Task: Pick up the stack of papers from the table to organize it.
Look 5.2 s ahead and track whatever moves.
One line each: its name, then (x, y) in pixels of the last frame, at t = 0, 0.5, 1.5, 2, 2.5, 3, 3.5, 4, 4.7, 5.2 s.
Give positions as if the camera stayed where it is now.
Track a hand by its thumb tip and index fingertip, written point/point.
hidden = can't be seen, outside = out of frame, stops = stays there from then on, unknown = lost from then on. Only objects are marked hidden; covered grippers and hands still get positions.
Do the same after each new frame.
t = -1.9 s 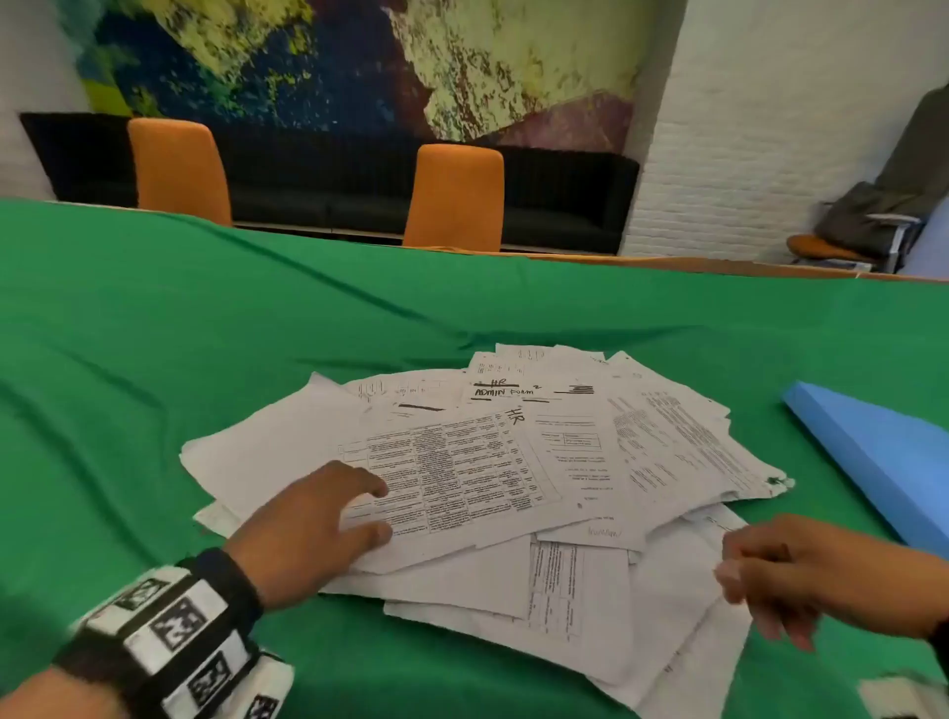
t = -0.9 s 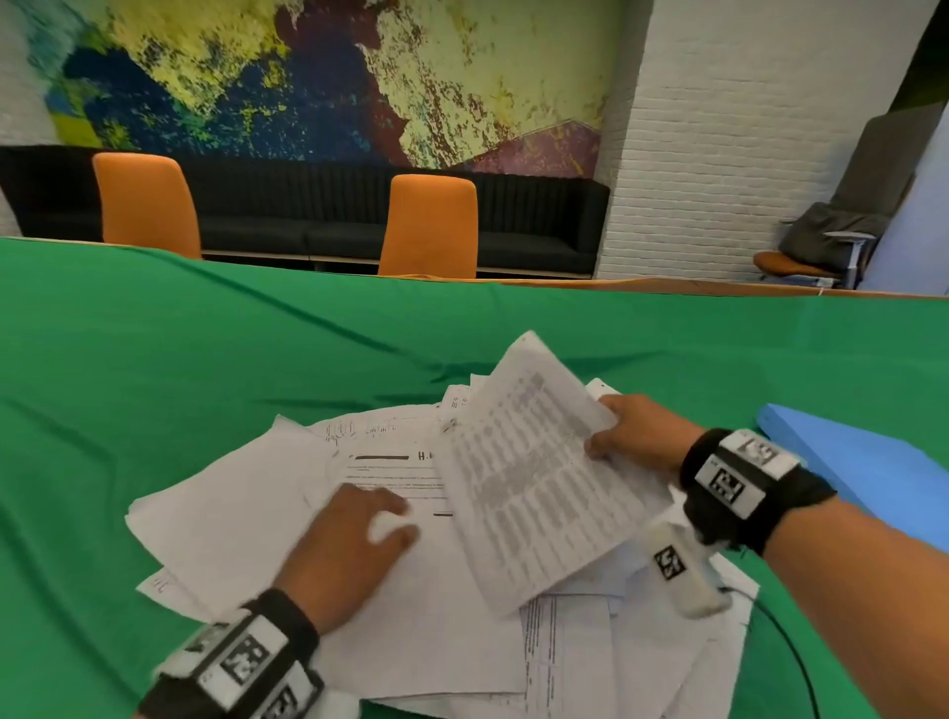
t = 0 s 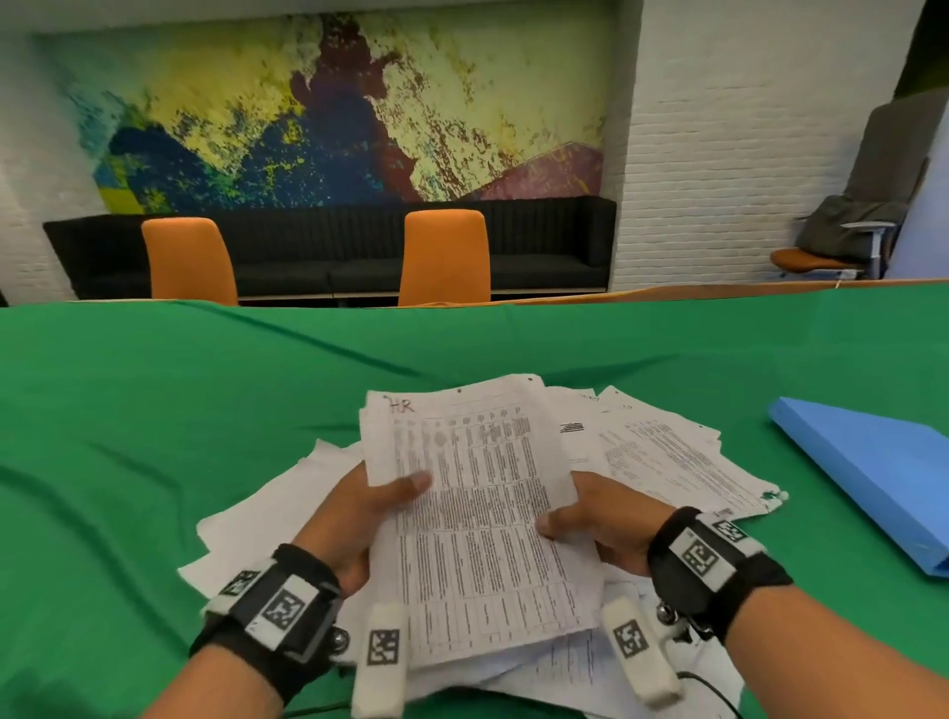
stack of printed papers: (477, 516) (643, 354) (596, 445) (710, 551) (701, 572) (692, 574) (693, 565) (681, 500) (684, 547) (695, 571)
sheet with crossed-out ADMIN heading: (543, 503) (543, 503) (496, 404) hidden hidden hidden hidden hidden hidden hidden
sheet marked 1 ADMIN: hidden hidden hidden (573, 457) (573, 457) (612, 447) (586, 423) (481, 431) (676, 549) (695, 577)
printed table sheet: hidden (544, 607) (544, 607) (544, 607) (544, 607) (544, 607) (544, 607) (544, 607) (544, 607) (517, 561)
left hand: (426, 479)/(436, 458) (413, 373)/(415, 376) (487, 452)/(494, 444) (487, 540)/(446, 509) (479, 526)/(450, 480) (574, 463)/(531, 439) (561, 444)/(557, 444) (403, 387)/(409, 337) (494, 493)/(480, 493) (489, 531)/(454, 469)
right hand: (539, 529)/(522, 505) (714, 377)/(694, 356) (668, 456)/(647, 441) (785, 535)/(758, 510) (773, 563)/(746, 533) (767, 580)/(741, 548) (766, 585)/(743, 553) (742, 518)/(724, 496) (741, 537)/(730, 510) (754, 570)/(743, 555)

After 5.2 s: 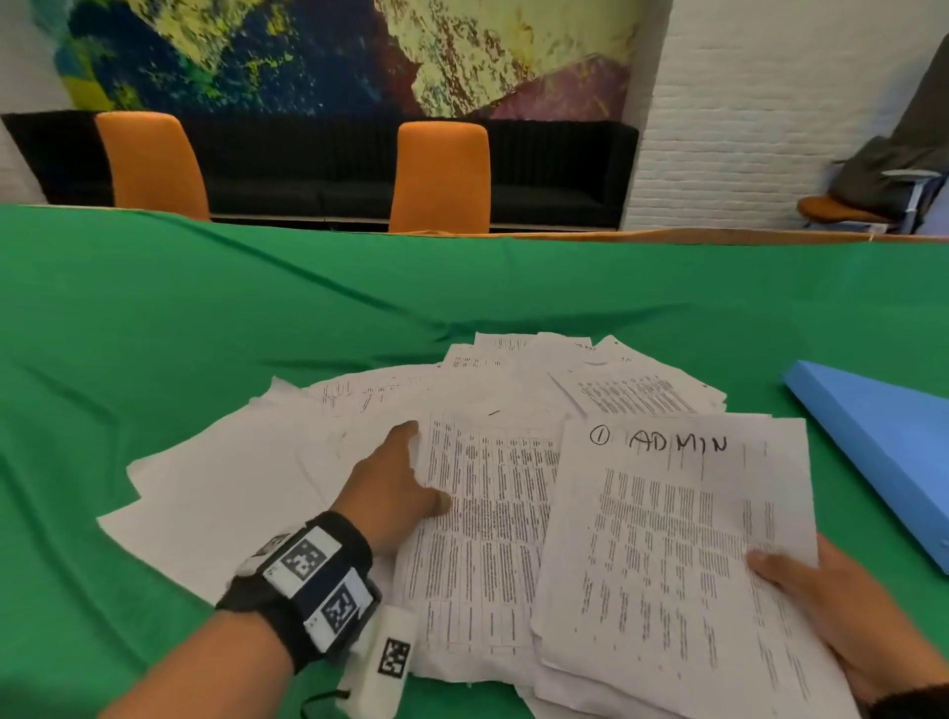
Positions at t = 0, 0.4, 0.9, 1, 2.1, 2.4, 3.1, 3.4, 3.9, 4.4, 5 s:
stack of printed papers: (685, 560) (686, 568) (700, 596) (699, 581) (543, 533) (562, 524) (528, 420) (540, 438) (679, 523) (665, 545) (671, 515)
sheet marked 1 ADMIN: (682, 560) (686, 568) (718, 507) (731, 521) hidden hidden hidden hidden hidden hidden hidden
printed table sheet: (477, 541) (331, 379) (565, 559) (580, 579) (572, 531) (603, 523) hidden (560, 446) (673, 536) (659, 556) (683, 526)
printed table sheets with torn corner: hidden (491, 506) (491, 506) (491, 506) (491, 506) (491, 506) (491, 506) (491, 506) (491, 506) (470, 513) (397, 388)
left hand: (452, 497)/(419, 423) (263, 401)/(276, 385) (479, 476)/(451, 518) (505, 474)/(486, 511) (464, 485)/(458, 450) (499, 472)/(453, 383) (472, 387)/(421, 350) (470, 400)/(446, 375) (369, 482)/(343, 476) (384, 461)/(323, 436) (336, 361)/(296, 263)
right hand: (752, 560)/(742, 542) (754, 565)/(739, 541) (746, 564)/(727, 540) (750, 569)/(733, 539) (683, 465)/(645, 473) (634, 527)/(621, 488) (611, 418)/(612, 382) (590, 446)/(593, 410) (720, 515)/(726, 512) (723, 554)/(713, 547) (732, 517)/(719, 494)

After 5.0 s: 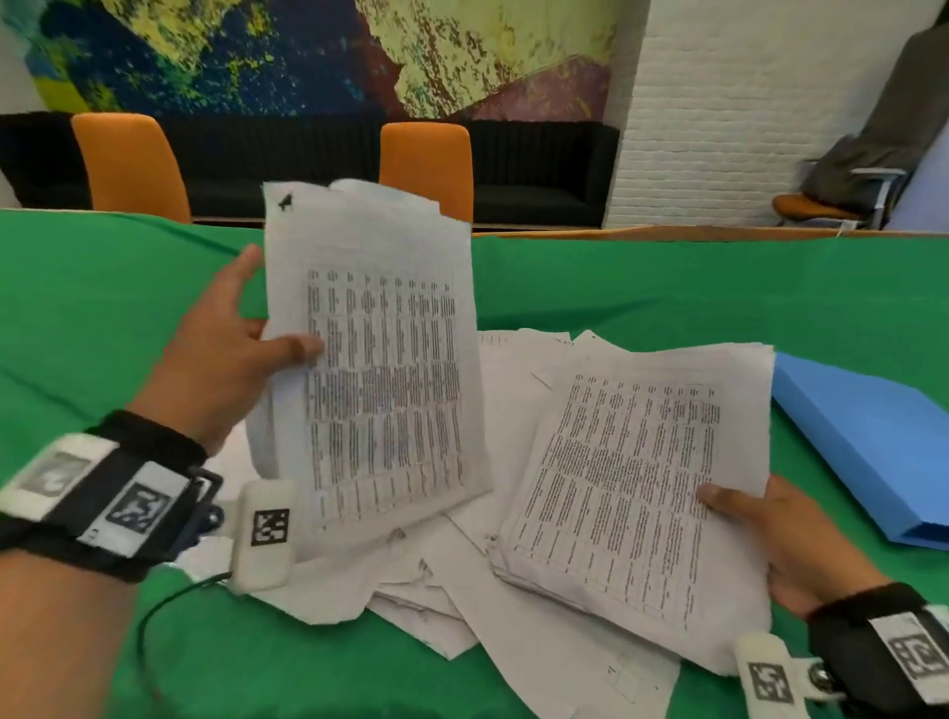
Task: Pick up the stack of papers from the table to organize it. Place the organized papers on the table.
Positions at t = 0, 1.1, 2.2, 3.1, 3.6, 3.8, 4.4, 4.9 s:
stack of printed papers: (641, 492) (570, 494) hidden hidden hidden (657, 521) (684, 551) (619, 538)
printed table sheets with torn corner: (378, 378) (569, 495) hidden hidden hidden (660, 520) (683, 550) hidden
form with blacked-out lines: (202, 462) (202, 462) (202, 462) hidden hidden (417, 394) (576, 454) (611, 522)
left hand: (317, 350)/(277, 257) (497, 413)/(455, 371) unknown
right hand: (696, 491)/(685, 471) (644, 493)/(628, 458) unknown

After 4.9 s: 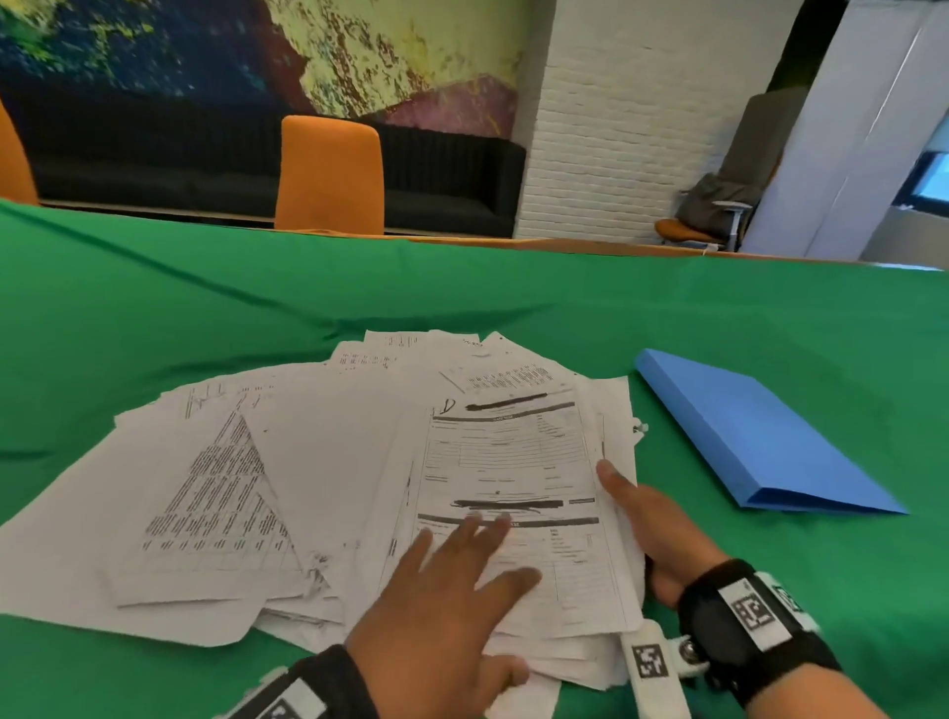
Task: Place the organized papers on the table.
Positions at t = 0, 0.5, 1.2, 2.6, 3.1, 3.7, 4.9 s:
stack of printed papers: (519, 526) (513, 513) (532, 417) (541, 536) (543, 542) (524, 560) (551, 550)
form with blacked-out lines: (512, 511) (513, 509) (529, 432) (535, 515) (543, 520) (578, 441) (590, 413)
printed text sheet: hidden hidden hidden (284, 431) (402, 469) (508, 561) (543, 557)
worn printed table sheet: hidden hidden hidden hidden (235, 469) (235, 469) (341, 419)
left hand: (528, 660)/(537, 562) (431, 549)/(395, 451) (422, 431)/(389, 361) (310, 543)/(420, 495) (299, 551)/(338, 545) (391, 491)/(421, 428) (271, 392)/(266, 408)
right hand: (602, 462)/(571, 485) (606, 465)/(576, 477) (601, 452)/(575, 412) (586, 538)/(573, 526) (585, 538)/(572, 526) (581, 541)/(567, 522) (627, 561)/(626, 545)

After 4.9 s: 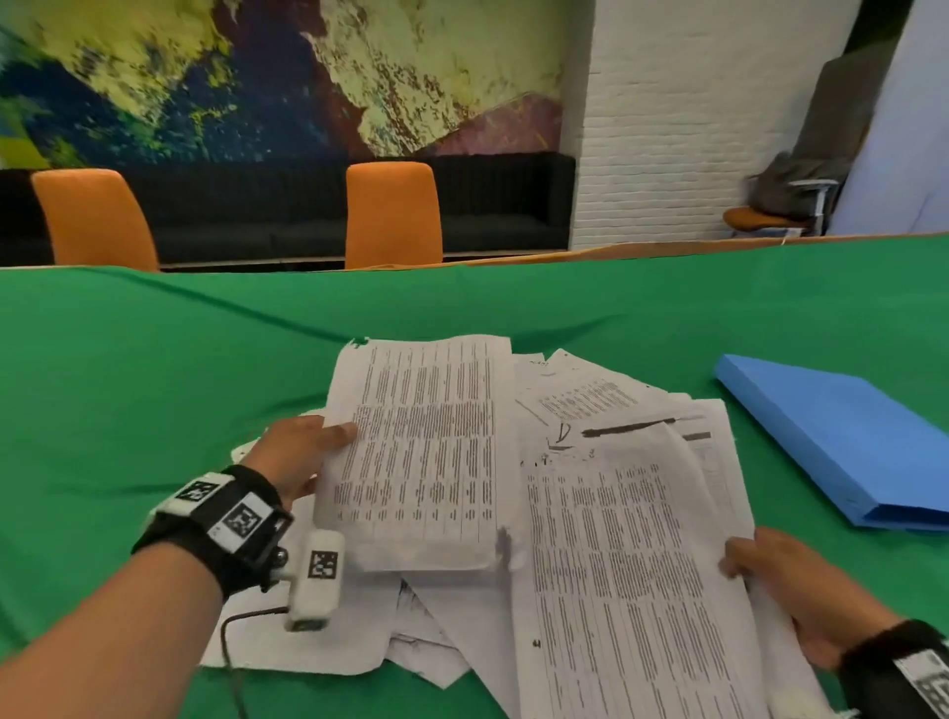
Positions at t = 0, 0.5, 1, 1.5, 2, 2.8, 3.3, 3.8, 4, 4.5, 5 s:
stack of printed papers: (638, 571) (639, 562) (569, 557) (560, 559) (564, 337) (583, 435) (712, 435) (686, 545) (690, 550) (683, 567) (671, 567)
printed text sheet: (630, 578) (631, 562) (563, 556) hidden hidden hidden hidden hidden hidden hidden hidden
worn printed table sheet: (423, 445) (446, 498) (332, 244) (552, 561) (557, 360) (575, 458) (712, 434) (687, 544) (691, 549) (683, 567) (671, 567)
table sheet with HR in corner: (304, 630) (304, 630) (304, 630) (304, 630) (304, 630) (304, 630) (304, 630) (217, 536) (345, 533) (475, 594) (419, 541)
left hand: (359, 422)/(355, 437) (397, 443)/(383, 443) (196, 281)/(199, 241) (492, 520)/(476, 463) (473, 347)/(459, 316) (486, 407)/(438, 389) (264, 663)/(318, 554) (183, 462)/(184, 447) (254, 415)/(294, 412) (395, 488)/(381, 504) (334, 438)/(316, 444)
right hand: (723, 583)/(721, 566) (723, 584)/(713, 581) (656, 538)/(644, 529) (627, 526)/(615, 512) (621, 383)/(601, 384) (656, 478)/(642, 454) (847, 376)/(836, 369) (740, 548)/(727, 526) (742, 555)/(728, 537) (727, 563)/(709, 549) (723, 564)/(706, 547)

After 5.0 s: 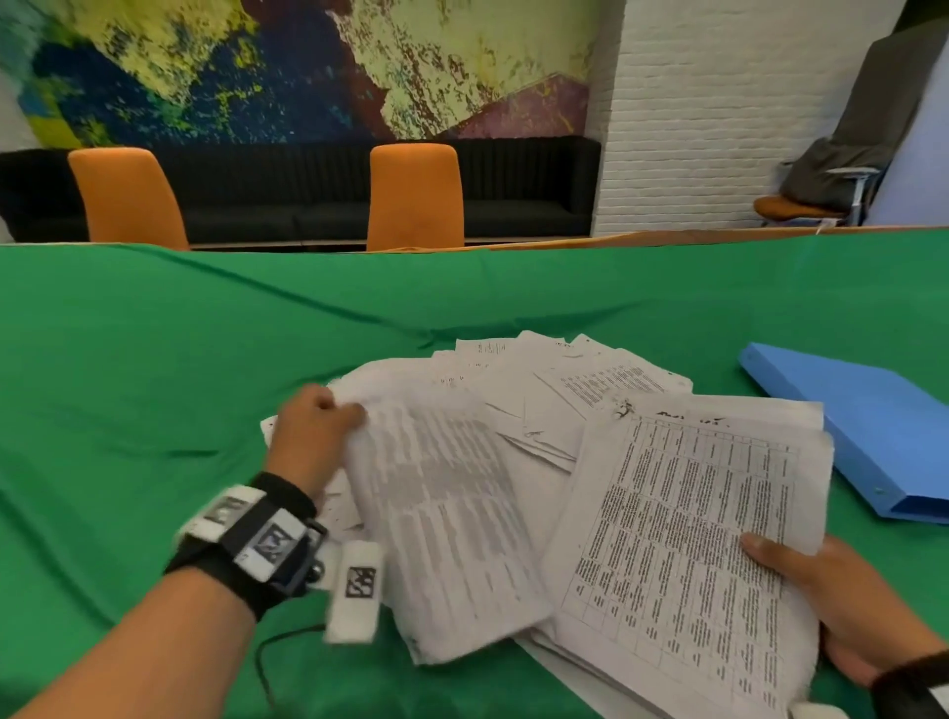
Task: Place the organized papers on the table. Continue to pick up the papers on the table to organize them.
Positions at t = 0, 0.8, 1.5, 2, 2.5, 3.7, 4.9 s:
stack of printed papers: (690, 549) (711, 591) (667, 559) (667, 570) (649, 556) (646, 555) hidden
worn printed table sheet: (690, 549) (711, 599) hidden hidden hidden hidden hidden
table sheet with HR in corner: (442, 511) (625, 382) (667, 564) (667, 571) (649, 556) (725, 663) hidden
densely printed table sheet: hidden (202, 495) (202, 495) (271, 454) (434, 356) (603, 528) hidden
left hand: (363, 409)/(346, 415) (526, 302)/(553, 284) (514, 431)/(498, 387) unknown
right hand: (743, 547)/(726, 531) (734, 534)/(714, 524) (736, 549)/(718, 526) (736, 550)/(715, 531) (720, 531)/(696, 517) (753, 491)/(692, 500) unknown

